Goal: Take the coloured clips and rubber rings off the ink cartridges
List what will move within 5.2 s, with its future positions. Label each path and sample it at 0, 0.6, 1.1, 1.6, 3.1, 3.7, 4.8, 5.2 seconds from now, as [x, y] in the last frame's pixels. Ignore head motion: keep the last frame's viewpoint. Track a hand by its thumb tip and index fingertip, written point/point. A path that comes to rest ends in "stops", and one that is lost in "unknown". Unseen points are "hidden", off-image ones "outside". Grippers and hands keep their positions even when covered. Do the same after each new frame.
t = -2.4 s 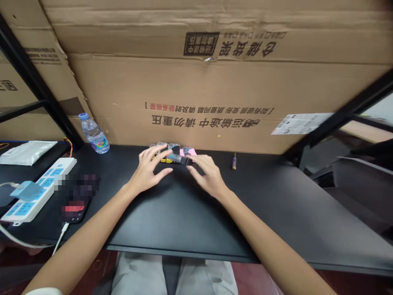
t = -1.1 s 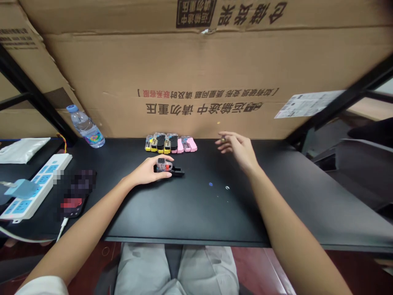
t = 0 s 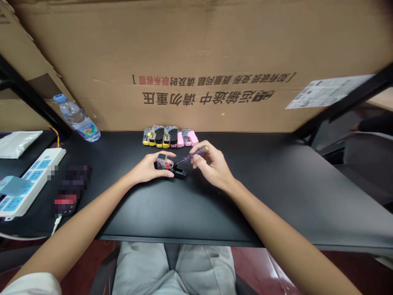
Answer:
small purple screwdriver: [193, 155] [195, 151] [200, 154] [208, 153] [199, 153] [196, 154] stops
clear ink cartridge: [163, 162] [164, 162] [162, 171] [163, 172] [163, 172] stops
left hand: [174, 176]/[175, 157] [175, 174]/[174, 160] [174, 178]/[169, 174] [173, 177]/[169, 176] [173, 177]/[168, 175] [174, 174]/[169, 171] stops
right hand: [191, 155]/[192, 154] [196, 146]/[197, 147] [196, 152]/[197, 154] [199, 155]/[200, 161] [196, 154]/[193, 158] [189, 156]/[191, 156] [186, 156]/[190, 153] [186, 156]/[189, 152]

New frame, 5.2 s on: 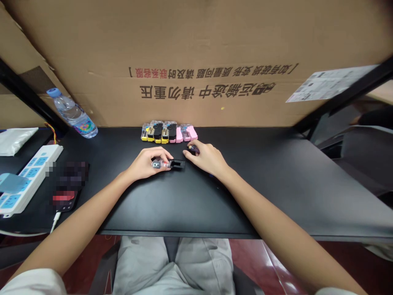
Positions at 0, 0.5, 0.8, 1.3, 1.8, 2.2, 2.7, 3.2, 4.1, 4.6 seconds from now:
small purple screwdriver: [192, 149] [194, 149] [204, 142] [193, 151] [192, 151] [191, 149] [188, 157] [188, 155] [191, 155] [188, 157]
clear ink cartridge: [160, 165] [160, 163] [161, 162] [162, 156] [164, 154] [163, 154] [158, 155] [159, 156] [159, 153] [166, 150]
black cartridge clip: [177, 165] [176, 163] [176, 162] [176, 160] [175, 163] [175, 160] [173, 152] [173, 151] [176, 150] [178, 151]
left hand: [172, 169]/[167, 166] [171, 167]/[166, 164] [170, 166]/[166, 163] [173, 167]/[168, 155] [173, 166]/[169, 154] [172, 164]/[166, 154] [168, 160]/[162, 154] [166, 157]/[161, 156] [169, 159]/[167, 150] [170, 158]/[168, 148]
right hand: [185, 151]/[188, 148] [187, 150]/[190, 146] [196, 139]/[194, 143] [194, 144]/[184, 152] [191, 146]/[185, 153] [185, 145]/[185, 154] [184, 152]/[184, 161] [182, 154]/[182, 161] [180, 157]/[179, 149] [180, 157]/[176, 156]

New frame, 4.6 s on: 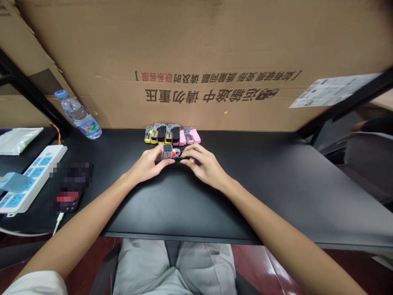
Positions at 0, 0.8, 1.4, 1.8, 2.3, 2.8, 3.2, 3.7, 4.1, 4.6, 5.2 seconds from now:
small purple screwdriver: [192, 161] [192, 159] [199, 158] [196, 158] [206, 150] [223, 140] [223, 141] [218, 137] [198, 148] [197, 147] [191, 170]
clear ink cartridge: [170, 152] [170, 154] [172, 158] [175, 162] [167, 150] [142, 135] [130, 138] [126, 135] [112, 133] stops
black cartridge clip: [182, 154] [184, 154] [190, 153] [190, 154] [199, 148] [212, 139] [211, 138] [207, 134] stops
clear ink cartridge: [175, 129] [175, 129] [175, 129] [175, 129] [175, 129] [175, 129] [175, 129] [175, 129] [175, 129] [175, 129] [165, 151]
black cartridge clip: [176, 135] [176, 135] [176, 135] [176, 135] [176, 135] [176, 135] [176, 135] [176, 135] [176, 135] [176, 135] [174, 151]
left hand: [173, 161]/[172, 151] [172, 161]/[173, 156] [170, 162]/[175, 156] [167, 162]/[177, 158] [165, 156]/[168, 149] [145, 134]/[137, 122] [133, 137]/[128, 128] [135, 144]/[133, 141] [131, 143]/[128, 137] [152, 151]/[153, 138] [166, 152]/[169, 145]
right hand: [184, 160]/[180, 159] [186, 159]/[180, 159] [190, 158]/[189, 151] [186, 157]/[181, 154] [197, 147]/[191, 147] [217, 138]/[217, 143] [215, 145]/[218, 142] [212, 136]/[213, 133] [173, 159]/[173, 145] [176, 156]/[176, 143] [179, 168]/[172, 159]

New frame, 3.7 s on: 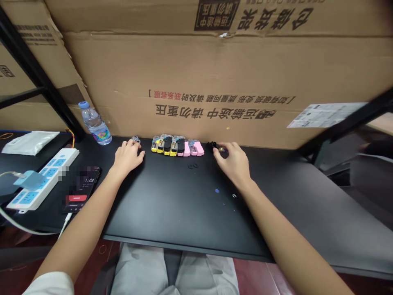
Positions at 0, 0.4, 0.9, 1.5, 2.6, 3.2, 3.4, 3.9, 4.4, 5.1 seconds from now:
small purple screwdriver: [220, 150] [201, 159] [201, 159] [195, 179] [210, 160] [200, 160] [201, 160] [200, 161] [201, 163] [199, 165]
clear ink cartridge: [135, 143] [123, 140] stops
clear ink cartridge: [179, 140] [179, 140] [179, 140] [171, 160] [169, 168] stops
black cartridge clip: [181, 147] [181, 147] [181, 147] [180, 160] [184, 176] [185, 178] [185, 178] [186, 179] [185, 176] [183, 173]
left hand: [142, 151]/[140, 149] [139, 150]/[136, 145] [158, 159]/[159, 147] [172, 161]/[175, 155] [181, 179]/[178, 171] [181, 181]/[179, 171] [180, 182]/[180, 171] [181, 183]/[181, 171] [181, 181]/[181, 171] [180, 178]/[179, 169]
right hand: [215, 149]/[216, 146] [177, 168]/[178, 155] [180, 165]/[180, 153] [183, 176]/[178, 168] [212, 144]/[204, 159] [191, 160]/[193, 165] [192, 161]/[194, 166] [187, 163]/[193, 167] [189, 165]/[192, 170] [188, 166]/[188, 168]

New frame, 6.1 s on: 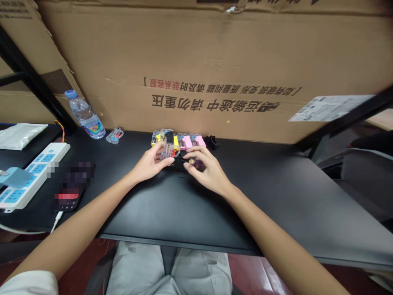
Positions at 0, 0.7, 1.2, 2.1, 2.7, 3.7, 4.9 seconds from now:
small purple screwdriver: [195, 163] [191, 165] [198, 162] [220, 148] [235, 144] [175, 148] [181, 150]
clear ink cartridge: [168, 152] [175, 155] [175, 155] [160, 139] [141, 143] [125, 137] [127, 136]
black cartridge clip: [181, 158] [181, 165] [185, 164] [205, 147] [211, 142] stops
left hand: [176, 160]/[172, 149] [178, 163]/[179, 153] [176, 160]/[177, 151] [162, 145]/[158, 138] [145, 141]/[140, 138] [149, 149]/[135, 134] [162, 152]/[157, 128]
right hand: [186, 163]/[184, 160] [183, 167]/[182, 167] [186, 161]/[184, 156] [212, 144]/[212, 152] [229, 140]/[228, 147] [171, 149]/[168, 134] [174, 144]/[172, 133]

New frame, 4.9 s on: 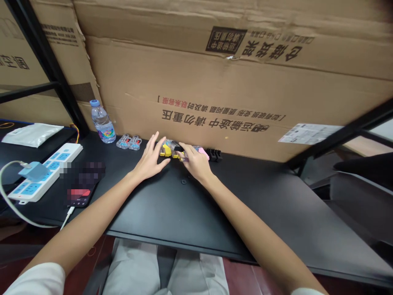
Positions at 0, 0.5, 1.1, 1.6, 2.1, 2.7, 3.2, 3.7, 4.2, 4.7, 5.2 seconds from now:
small purple screwdriver: [185, 159] [209, 166] [199, 173] [202, 170] [206, 162] [204, 168] [202, 168] [204, 170] [202, 168] [205, 168] [206, 165]
clear ink cartridge with black clip: [174, 149] [167, 148] [172, 157] [178, 171] [176, 178] [175, 178] [175, 176] [175, 175] [174, 173] [171, 163] [163, 154]
left hand: [168, 159]/[166, 137] [171, 149]/[165, 146] [176, 159]/[171, 153] [182, 175]/[179, 169] [183, 185]/[175, 174] [181, 188]/[175, 176] [182, 186]/[180, 174] [181, 183]/[181, 173] [182, 181]/[179, 172] [180, 170]/[175, 162] [174, 158]/[167, 149]
right hand: [178, 153]/[177, 143] [200, 162]/[195, 162] [190, 174]/[197, 177] [188, 173]/[191, 173] [201, 160]/[194, 162] [196, 166]/[196, 169] [194, 165]/[192, 172] [198, 168]/[195, 172] [196, 163]/[192, 171] [196, 164]/[194, 173] [198, 164]/[195, 169]

